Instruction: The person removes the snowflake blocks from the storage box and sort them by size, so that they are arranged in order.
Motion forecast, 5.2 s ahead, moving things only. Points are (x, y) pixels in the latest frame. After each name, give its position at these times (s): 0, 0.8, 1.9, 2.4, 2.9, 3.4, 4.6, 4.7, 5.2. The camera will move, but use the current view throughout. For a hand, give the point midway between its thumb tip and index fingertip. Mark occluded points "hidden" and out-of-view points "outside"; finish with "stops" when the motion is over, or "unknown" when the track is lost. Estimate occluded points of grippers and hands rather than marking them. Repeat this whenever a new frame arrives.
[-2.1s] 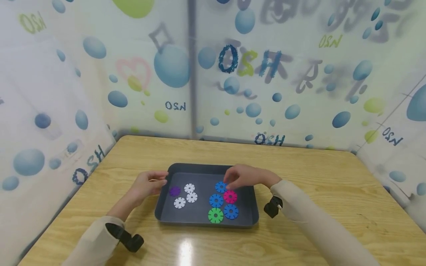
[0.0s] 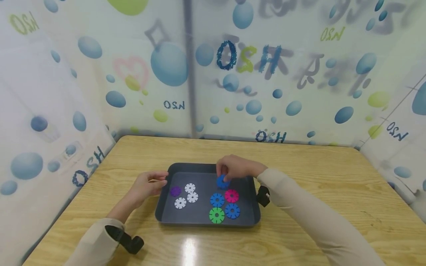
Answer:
large blue snowflake block: (223, 182) (261, 173) (270, 187) stops
right hand: (219, 179) (257, 171) (266, 184) (265, 185) (263, 178) (241, 175) (225, 194) stops

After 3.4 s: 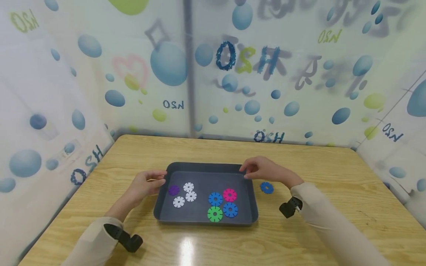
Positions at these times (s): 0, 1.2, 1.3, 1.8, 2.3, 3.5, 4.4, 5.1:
large pink snowflake block: (230, 195) (229, 195) (229, 195) (229, 195) (229, 194) (236, 184) (274, 182) (282, 187)
right hand: (239, 175) (223, 193) (224, 193) (224, 195) (225, 194) (231, 184) (271, 181) (277, 185)

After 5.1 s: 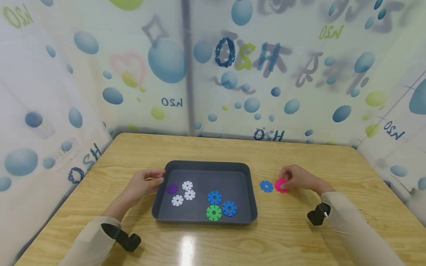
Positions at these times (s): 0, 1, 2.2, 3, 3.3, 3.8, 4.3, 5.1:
right hand: (277, 184) (276, 186) (235, 180) (210, 189) (208, 194) stops

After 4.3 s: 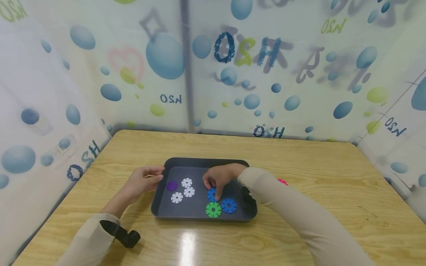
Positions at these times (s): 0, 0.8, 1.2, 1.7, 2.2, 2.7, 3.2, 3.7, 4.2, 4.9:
large blue snowflake block: (214, 194) (214, 193) (215, 193) (225, 184) (251, 176) (281, 178) (296, 183) stops
right hand: (210, 194) (210, 192) (211, 192) (222, 183) (248, 174) (278, 177) (293, 181) (292, 185) (291, 185) (285, 177)

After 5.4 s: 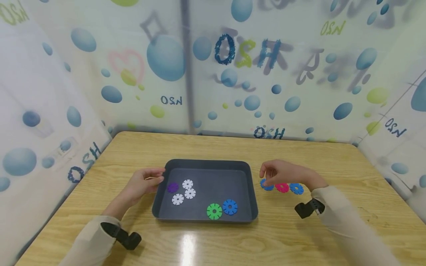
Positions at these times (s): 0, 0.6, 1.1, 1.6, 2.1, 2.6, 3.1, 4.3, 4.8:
large blue snowflake block: (230, 207) (230, 207) (230, 207) (230, 207) (229, 206) (229, 206) (230, 206) (251, 191) (282, 180)
right hand: (259, 182) (229, 194) (222, 203) (223, 205) (224, 207) (225, 207) (225, 206) (247, 190) (278, 178)

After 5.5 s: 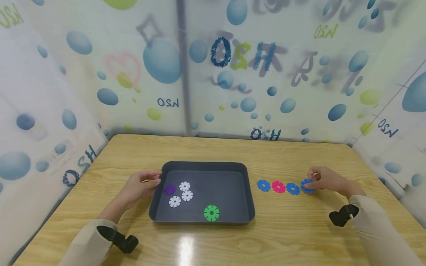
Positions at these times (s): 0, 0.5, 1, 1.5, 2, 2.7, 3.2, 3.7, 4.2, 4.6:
right hand: (304, 184) (304, 187) (304, 189) (304, 186) (292, 181) (243, 183) (220, 196) (210, 206) (208, 210) (208, 210)

